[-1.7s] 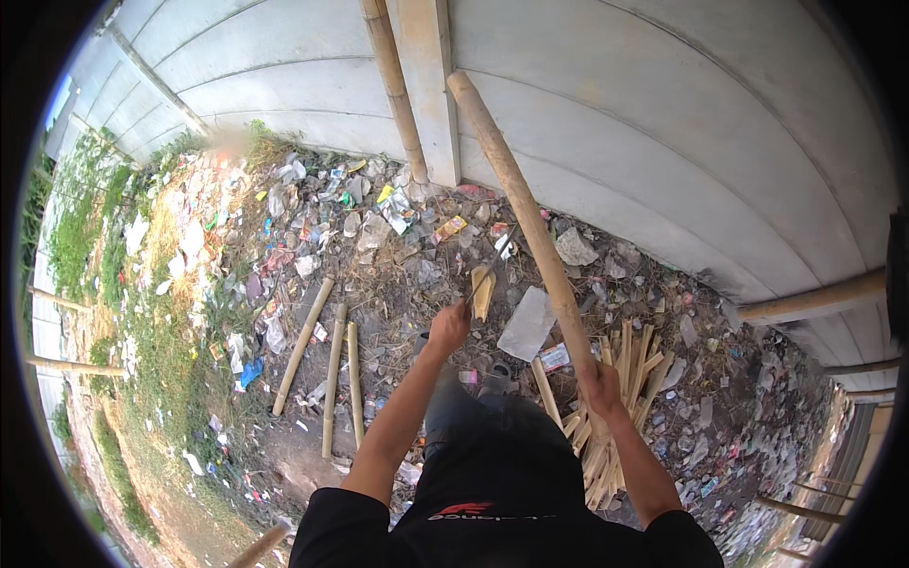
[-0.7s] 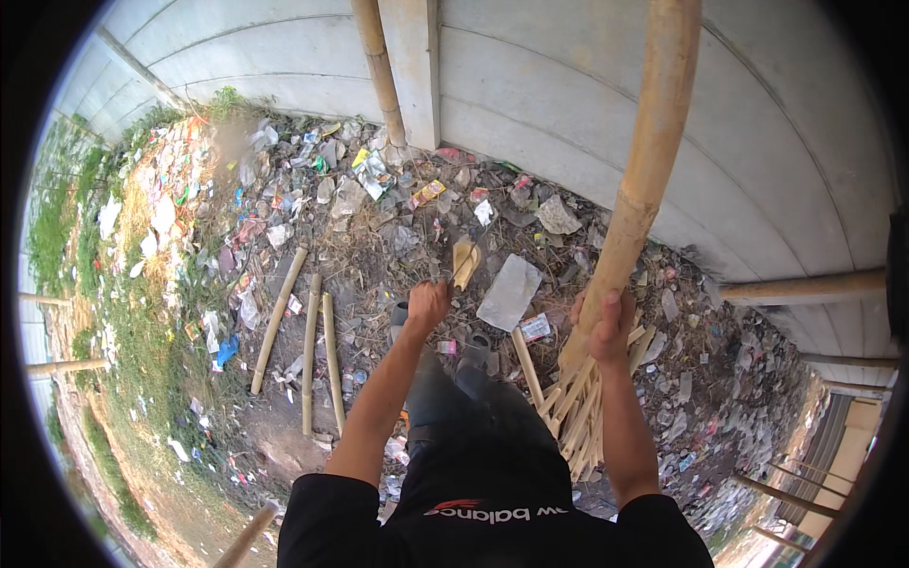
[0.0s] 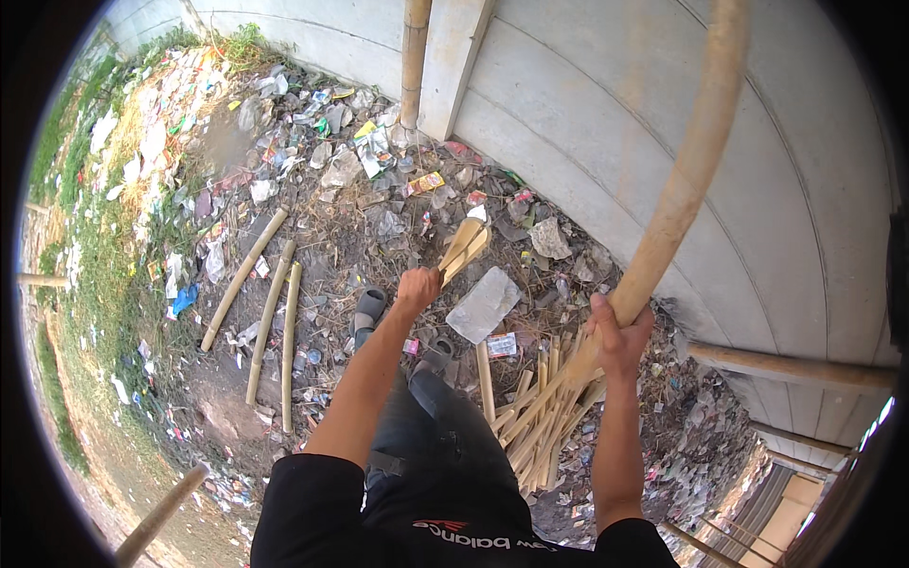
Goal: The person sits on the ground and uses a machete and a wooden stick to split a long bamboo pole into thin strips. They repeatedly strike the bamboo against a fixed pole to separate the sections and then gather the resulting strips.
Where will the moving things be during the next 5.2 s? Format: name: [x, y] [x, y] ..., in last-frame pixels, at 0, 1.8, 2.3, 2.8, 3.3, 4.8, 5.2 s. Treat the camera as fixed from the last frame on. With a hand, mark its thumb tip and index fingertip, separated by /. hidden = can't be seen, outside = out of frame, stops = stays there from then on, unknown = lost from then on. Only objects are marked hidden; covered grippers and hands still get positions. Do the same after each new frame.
thick wooden stick: [665, 234] [539, 286] [539, 286] [539, 286] [539, 286] [529, 324] [530, 317]
machete: [446, 266] [457, 282] [502, 282] [712, 290] [576, 282] [405, 213] [401, 171]
split bamboo strip: [460, 243] [470, 257] [524, 268] [650, 276] [594, 279] [397, 211] [417, 197]
split bamboo strip: [470, 251] [481, 264] [528, 274] [649, 281] [596, 286] [395, 212] [416, 200]
left hand: [442, 276]/[432, 281] [457, 296]/[449, 300] [408, 310]/[402, 312] [318, 372]/[315, 374] [319, 365]/[317, 364] [388, 243]/[381, 251] [397, 208]/[390, 207]
right hand: [591, 303]/[599, 308] [476, 337]/[488, 323] [497, 292]/[490, 304] [689, 344]/[676, 354] [554, 306]/[551, 312] [486, 384]/[486, 390] [510, 364]/[520, 361]

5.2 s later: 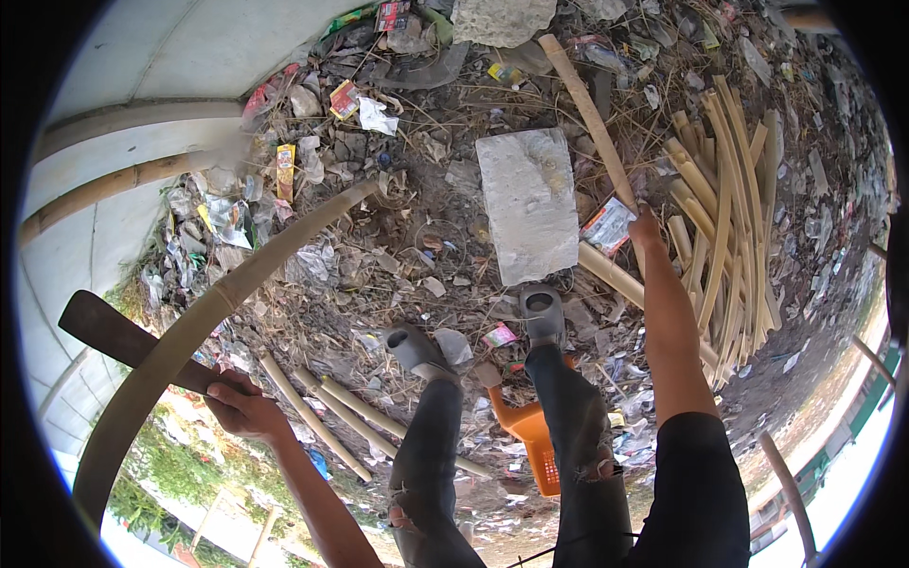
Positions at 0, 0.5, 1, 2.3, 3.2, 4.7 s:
thick wooden stick: [601, 139] [538, 180] [521, 273] [299, 246] hidden [344, 224]
machete: [153, 355] [211, 343] [198, 314] [280, 267] [276, 241] [274, 167]
split bamboo strip: [220, 298] [229, 344] [201, 331] [234, 128] [228, 83] [218, 34]
split bamboo strip: [224, 302] [233, 348] [206, 334] [262, 118] [262, 77] [242, 11]
left hand: [211, 381]/[221, 364] [251, 363]/[266, 359] [248, 344]/[261, 337] [282, 268]/[280, 271] [277, 264]/[283, 259] [279, 192]/[286, 198]
right hand: [636, 223]/[643, 204] [615, 249]/[623, 223] [593, 270]/[591, 242] [428, 303]/[472, 302] unknown

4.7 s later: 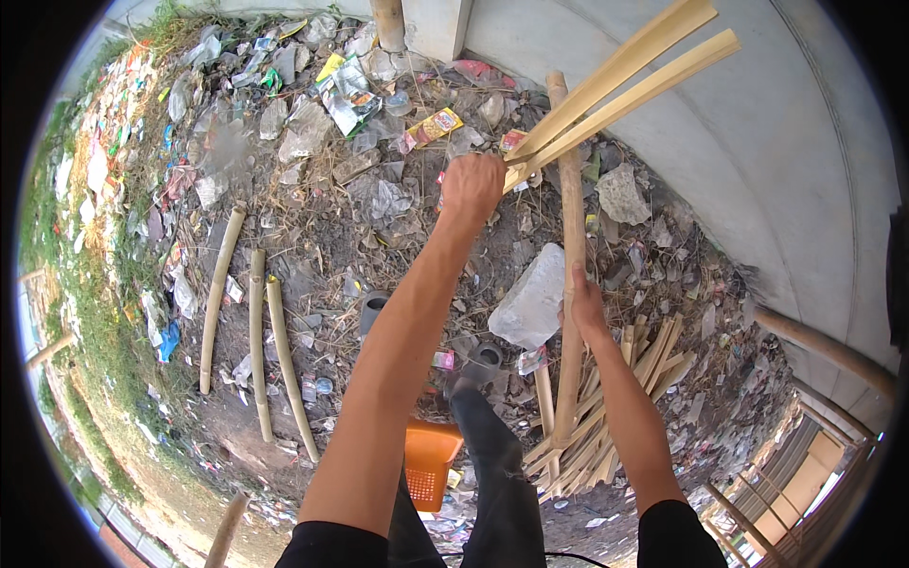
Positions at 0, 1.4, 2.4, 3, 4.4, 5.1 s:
thick wooden stick: [574, 256] [621, 256] [555, 281] [627, 307] stops
split bamboo strip: [596, 88] [573, 99] [515, 127] [500, 66] [456, 56] [450, 124]
split bamboo strip: [618, 108] [595, 114] [538, 132] [544, 70] [442, 44] [481, 145]
left hand: [501, 175]/[488, 176] [476, 195]/[473, 199] [453, 203]/[448, 205] [471, 187]/[439, 160] [313, 431]/[310, 426] [418, 20]/[454, 89]
right hand: [648, 257]/[613, 267] [620, 281]/[597, 297] [559, 293]/[552, 320] [546, 158]/[582, 123] [421, 71]/[438, 55] [430, 163]/[478, 114]

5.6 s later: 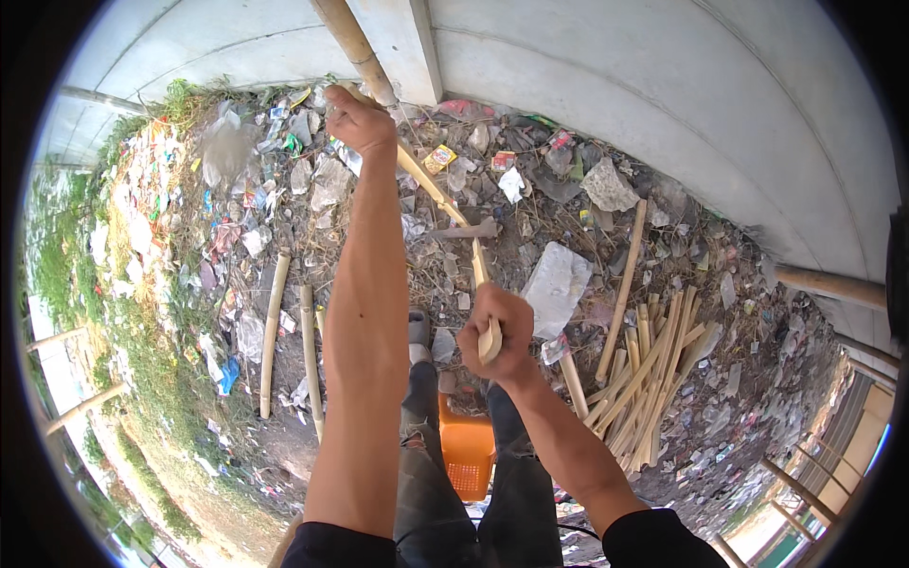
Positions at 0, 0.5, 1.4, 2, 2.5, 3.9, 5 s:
split bamboo strip: [412, 166] [355, 239] [399, 232] [345, 204] stops
split bamboo strip: [483, 284] [591, 306] [608, 296] [426, 226] [357, 216] stops
left hand: [338, 88]/[387, 111] [216, 251]/[250, 227] [208, 305]/[224, 288] [218, 364]/[241, 350] [421, 535]/[417, 526] [406, 556]/[394, 558] [572, 561]/[576, 542]
right hand: [468, 325]/[489, 328] [693, 361]/[692, 349] [760, 373]/[757, 357] [579, 199]/[572, 194] [594, 483]/[598, 467] [570, 545]/[577, 530] outside

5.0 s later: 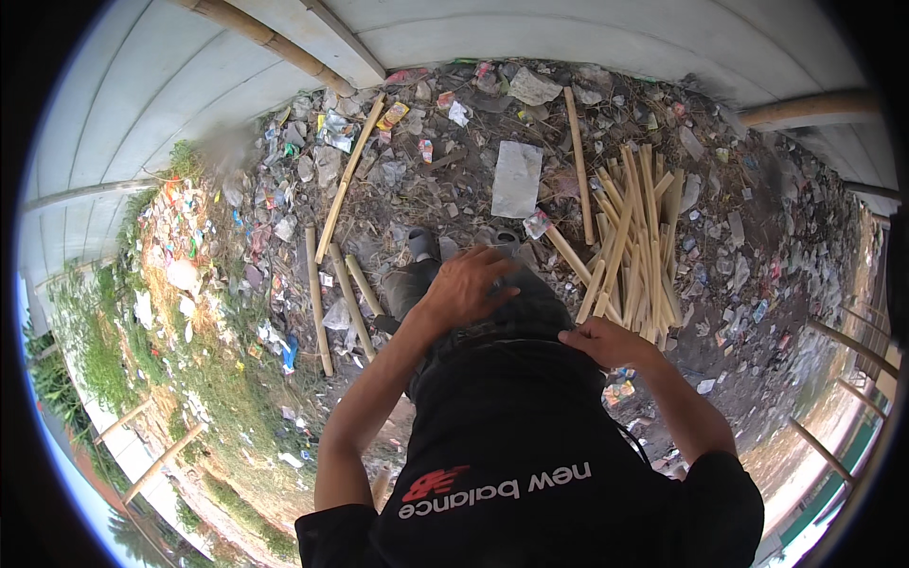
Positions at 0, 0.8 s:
left hand: [509, 288]/[506, 271] [544, 336]/[545, 318]
right hand: [561, 348]/[573, 354] [557, 336]/[560, 318]

